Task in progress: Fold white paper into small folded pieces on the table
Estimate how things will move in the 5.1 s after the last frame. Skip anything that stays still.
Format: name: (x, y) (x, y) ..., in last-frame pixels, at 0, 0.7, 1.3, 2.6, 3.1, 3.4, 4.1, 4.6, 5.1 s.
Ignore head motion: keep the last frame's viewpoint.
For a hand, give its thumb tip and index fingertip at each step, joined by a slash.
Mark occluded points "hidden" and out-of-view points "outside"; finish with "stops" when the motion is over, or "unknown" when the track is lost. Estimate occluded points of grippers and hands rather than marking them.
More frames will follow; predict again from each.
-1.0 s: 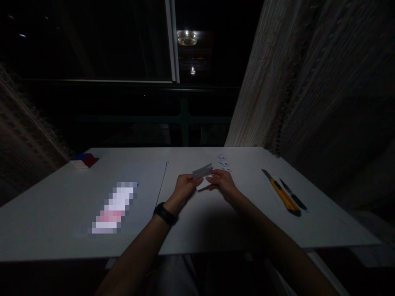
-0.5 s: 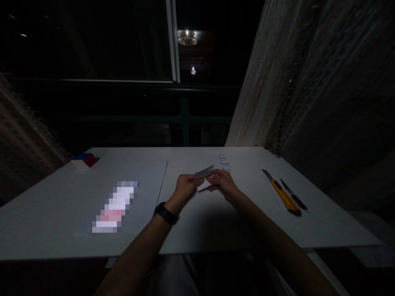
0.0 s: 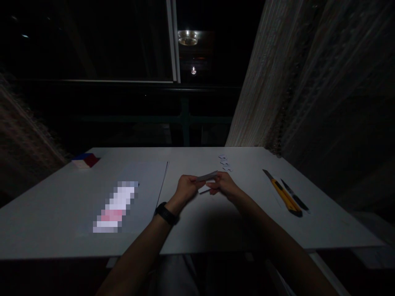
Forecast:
small folded white paper: (206, 181) (206, 180) (205, 180) (202, 175) stops
right hand: (206, 185)/(206, 179) (205, 187)/(207, 179) (205, 188)/(206, 176) (203, 182)/(209, 172) (206, 178)/(210, 172) (210, 176)/(211, 170) (202, 181)/(208, 171) (209, 175)/(210, 169) (207, 184)/(209, 171)

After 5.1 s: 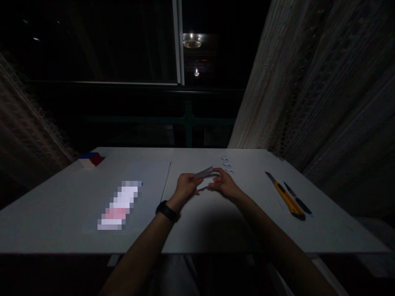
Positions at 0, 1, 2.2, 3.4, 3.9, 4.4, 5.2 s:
small folded white paper: (204, 177) (200, 172) (202, 171) (207, 178) (210, 176) (211, 170) (206, 178)
left hand: (204, 180)/(202, 181) (204, 176)/(202, 178) (205, 176)/(202, 180) (210, 190)/(206, 177) (207, 188)/(202, 176) (207, 185)/(203, 176) (207, 184)/(202, 177)
right hand: (209, 185)/(211, 173) (204, 180)/(206, 185) (202, 188)/(204, 187) (208, 181)/(210, 178) (210, 178)/(214, 173) (211, 177)/(216, 171) (212, 190)/(211, 174)

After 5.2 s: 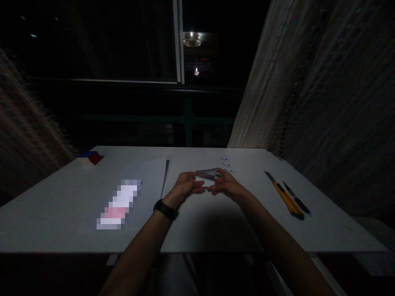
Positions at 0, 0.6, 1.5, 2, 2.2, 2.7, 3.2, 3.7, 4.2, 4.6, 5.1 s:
left hand: (206, 183)/(201, 176) (208, 186)/(205, 181) (207, 180)/(204, 183) (204, 176)/(202, 174) (204, 177)/(204, 174) (200, 171)/(198, 169) (200, 172)/(197, 171) (205, 177)/(202, 172) stops
right hand: (211, 190)/(211, 173) (211, 182)/(211, 173) (209, 180)/(209, 182) (211, 179)/(207, 177) (212, 181)/(207, 175) (210, 180)/(204, 174) (206, 183)/(204, 166) (207, 181)/(206, 170) (207, 182)/(206, 172) stops

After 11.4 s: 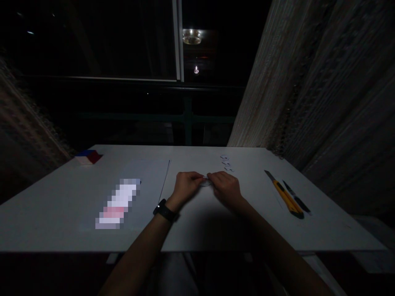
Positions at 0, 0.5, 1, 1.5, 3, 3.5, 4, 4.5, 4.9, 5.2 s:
small folded white paper: (206, 181) (208, 179) (208, 179) (208, 182) (207, 183) (209, 194) stops
left hand: (205, 179)/(205, 178) (204, 177)/(201, 177) (203, 178)/(201, 178) (205, 181)/(200, 182) (205, 181)/(201, 182) (208, 189)/(206, 188) (209, 190)/(208, 191) (211, 189)/(205, 190) (209, 188)/(202, 188) (210, 188)/(201, 189)
right hand: (213, 181)/(206, 176) (211, 176)/(210, 168) (211, 177)/(212, 171) (210, 181)/(212, 176) (211, 182)/(210, 180) (204, 184)/(204, 183) (206, 185)/(207, 184) (207, 182)/(208, 182) (207, 179)/(210, 183) (209, 181)/(212, 184)

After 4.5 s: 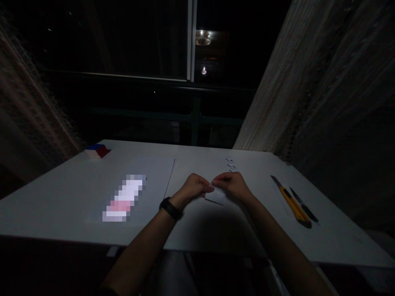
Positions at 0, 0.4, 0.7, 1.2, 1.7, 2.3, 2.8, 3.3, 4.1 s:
left hand: (216, 190)/(211, 191) (215, 189)/(208, 189) (216, 190)/(207, 189) (216, 195)/(210, 194) (214, 191)/(206, 191) (211, 190)/(202, 190) (211, 189)/(201, 189) (211, 185)/(201, 187) (213, 181)/(211, 182)
right hand: (213, 183)/(214, 183) (213, 180)/(215, 185) (214, 182)/(217, 186) (211, 185)/(212, 187) (212, 184)/(214, 186) (214, 184)/(217, 188) (215, 185)/(219, 188) (218, 178)/(222, 180) (216, 176)/(217, 184)

